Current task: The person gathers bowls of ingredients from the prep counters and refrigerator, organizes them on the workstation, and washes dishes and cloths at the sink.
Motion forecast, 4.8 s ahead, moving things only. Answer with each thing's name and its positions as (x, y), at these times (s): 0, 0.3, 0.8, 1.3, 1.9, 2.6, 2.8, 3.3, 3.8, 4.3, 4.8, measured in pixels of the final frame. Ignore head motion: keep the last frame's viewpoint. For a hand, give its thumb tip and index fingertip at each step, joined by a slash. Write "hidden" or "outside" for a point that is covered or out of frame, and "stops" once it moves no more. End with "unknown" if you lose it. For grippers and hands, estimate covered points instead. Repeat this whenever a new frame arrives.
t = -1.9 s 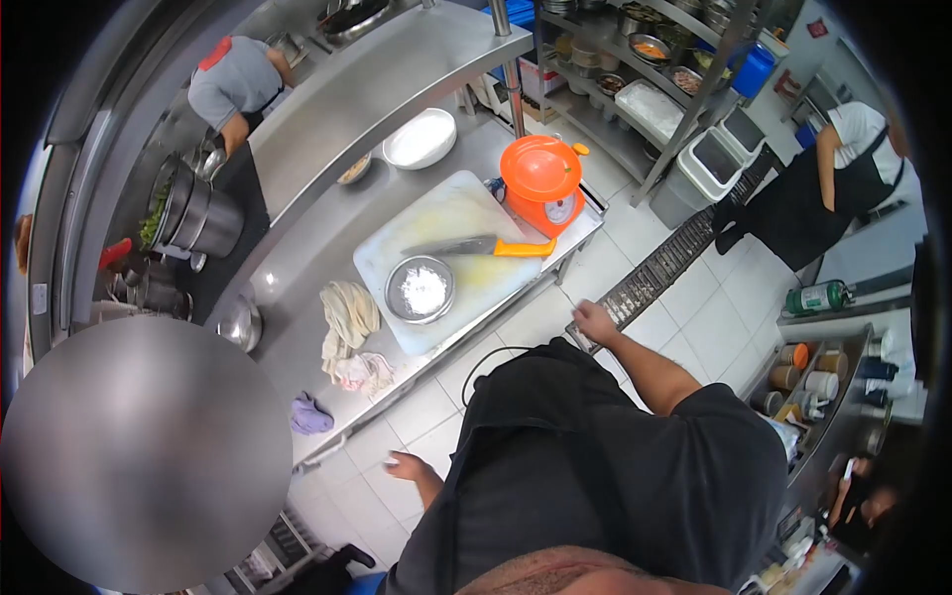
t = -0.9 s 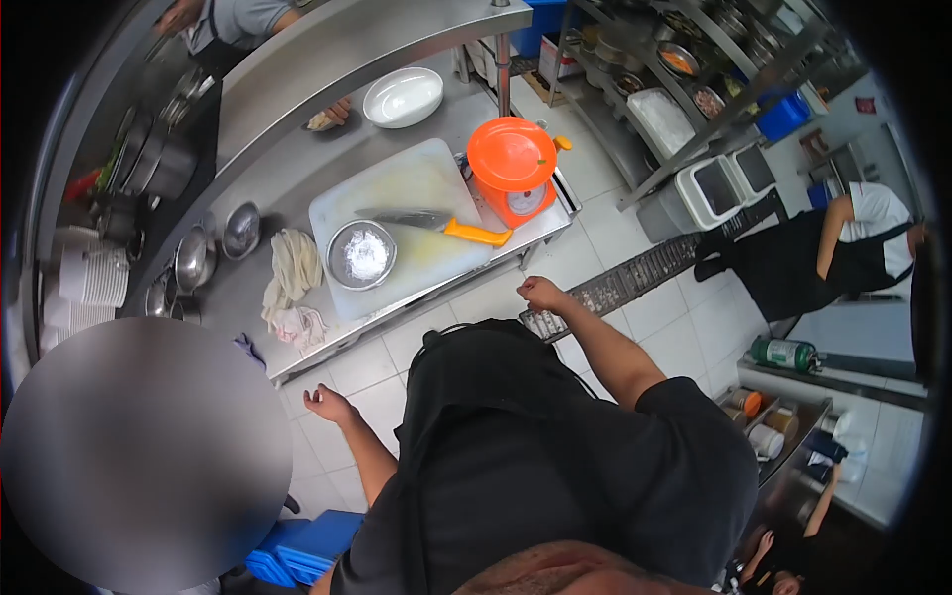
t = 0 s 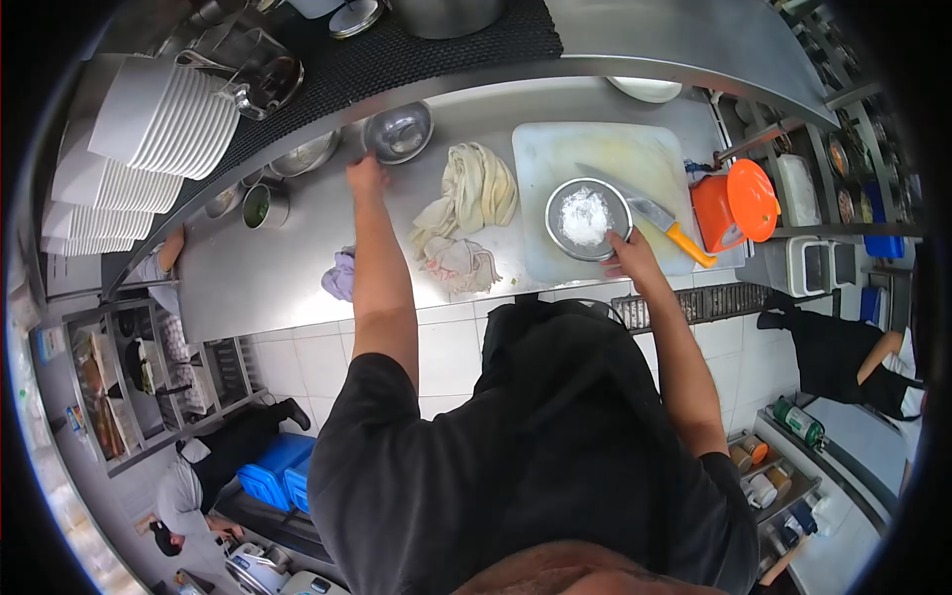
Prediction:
round metal sieve with white powder: (588, 219) (571, 199) (519, 222) (602, 216) (608, 208) (608, 208) (608, 208) (612, 211) (597, 167) (590, 219) (615, 230)
small steel bowl: (399, 131) (413, 141) (509, 248) (617, 241) (612, 222) (612, 222) (612, 222) (607, 225) (596, 181) (589, 226) (614, 237)
wider steel mixing bowl: (565, 44) (565, 44) (565, 44) (565, 44) (565, 44) (565, 44) (565, 44) (527, 103) (525, 149) (588, 226) (615, 237)
left hand: (375, 148)/(366, 160) (401, 160)/(394, 156) (472, 235)/(478, 227) (557, 221)/(558, 215) (569, 281)/(534, 259) (511, 256)/(464, 244) (490, 217)/(449, 206) (506, 104)/(480, 107) (505, 173)/(485, 145) (538, 244)/(542, 213) (495, 199)/(470, 166)
right hand: (607, 231)/(613, 230) (595, 211)/(597, 203) (561, 211)/(575, 213) (657, 226)/(651, 224) (699, 286)/(698, 271) (667, 237)/(661, 226) (653, 229)/(650, 222) (637, 233)/(636, 234) (627, 191)/(621, 186) (610, 222)/(605, 217) (644, 245)/(637, 243)

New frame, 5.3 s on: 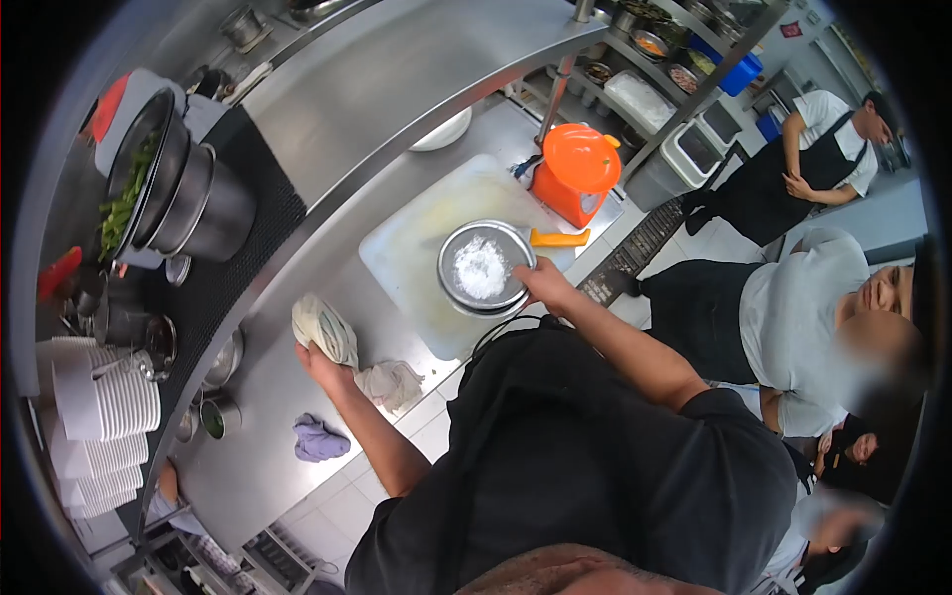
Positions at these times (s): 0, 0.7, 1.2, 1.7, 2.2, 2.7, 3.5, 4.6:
round metal sieve with white powder: (485, 266) (467, 264) (494, 256) (523, 260) (596, 175) (676, 118) (733, 138) (748, 123)
small steel bowl: (483, 274) (466, 276) (492, 267) (520, 268) (601, 179) (679, 119) hidden hidden
wider steel mixing bowl: (485, 272) (467, 278) (493, 267) (524, 266) (611, 173) (682, 118) (744, 134) (756, 118)
large cream cloth: (326, 330) (394, 330) (457, 319) (485, 320) (562, 278) (600, 217) (683, 140) (742, 124)
left hand: (314, 336)/(306, 322) (382, 340)/(376, 323) (441, 321)/(437, 300) (474, 310)/(474, 287) (561, 259)/(565, 235) (610, 189)/(611, 172) (699, 118)/(696, 104) (751, 107)/(750, 103)
right hand: (514, 269)/(509, 270) (496, 272)/(493, 274) (522, 270)/(514, 273) (549, 278)/(538, 279) (631, 187)/(616, 183) (700, 134)/(689, 132) (753, 147)/(744, 144) (760, 131)/(755, 132)

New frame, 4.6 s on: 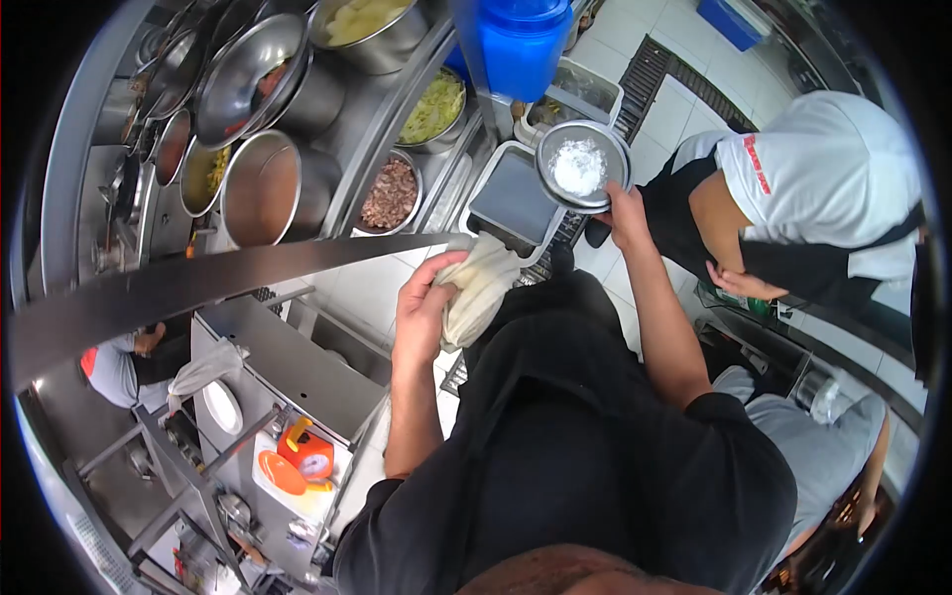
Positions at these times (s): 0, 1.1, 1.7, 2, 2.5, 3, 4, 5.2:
round metal sieve with white powder: (582, 165) (727, 97) (747, 108) (760, 170) (767, 161) (821, 90) (825, 48) (820, 47)
wider steel mixing bowl: (582, 170) (728, 99) (748, 108) (761, 170) (769, 160) (821, 89) (825, 48) (822, 47)
large cream cloth: (478, 289) (674, 44) outside outside hidden hidden hidden hidden
left hand: (451, 293)/(463, 259) (668, 34)/(669, 23) outside outside unknown
right hand: (607, 184)/(603, 179) (733, 106)/(731, 108) (757, 118)/(753, 122) (767, 174)/(758, 178) (774, 161)/(766, 161) (821, 88)/(817, 87) (831, 49)/(828, 52) unknown

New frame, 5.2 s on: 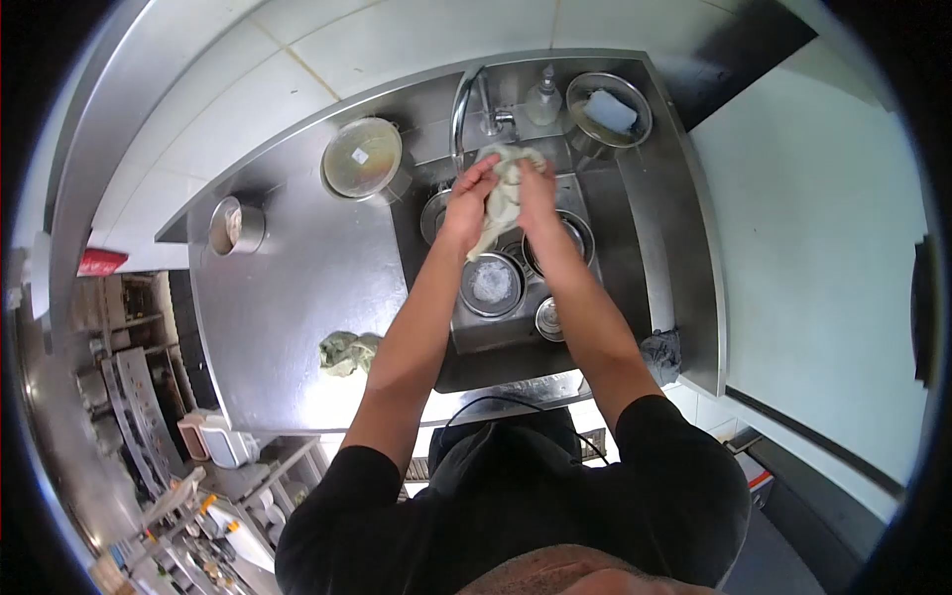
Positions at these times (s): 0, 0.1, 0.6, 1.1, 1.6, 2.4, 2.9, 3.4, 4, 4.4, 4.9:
large cream cloth: (504, 190) (544, 169) (489, 188) (461, 191) (457, 190) (361, 269) (356, 273) (350, 278) (350, 278) (350, 278) hidden
steel pot with blue sponge: (605, 115) (605, 115) (605, 115) (605, 114) (547, 189) (458, 201) (466, 209) (457, 215) (311, 378) (225, 406) (164, 402)
left hand: (494, 175)/(498, 157) (499, 182)/(504, 163) (475, 175)/(505, 176) (464, 179)/(463, 181) (455, 211)/(450, 175) (375, 275)/(339, 266) (379, 301)/(329, 281) (322, 444)/(300, 443) (403, 535)/(410, 534) (333, 522)/(337, 520) (311, 525)/(317, 523)
right hand: (522, 152)/(525, 148) (578, 132)/(581, 125) (506, 186)/(517, 158) (622, 133)/(629, 139) (572, 212)/(583, 219) (491, 212)/(504, 217) (499, 221)/(512, 225) (488, 235)/(502, 238) (330, 393)/(337, 394) (234, 414)/(237, 414) (164, 402)/(164, 400)

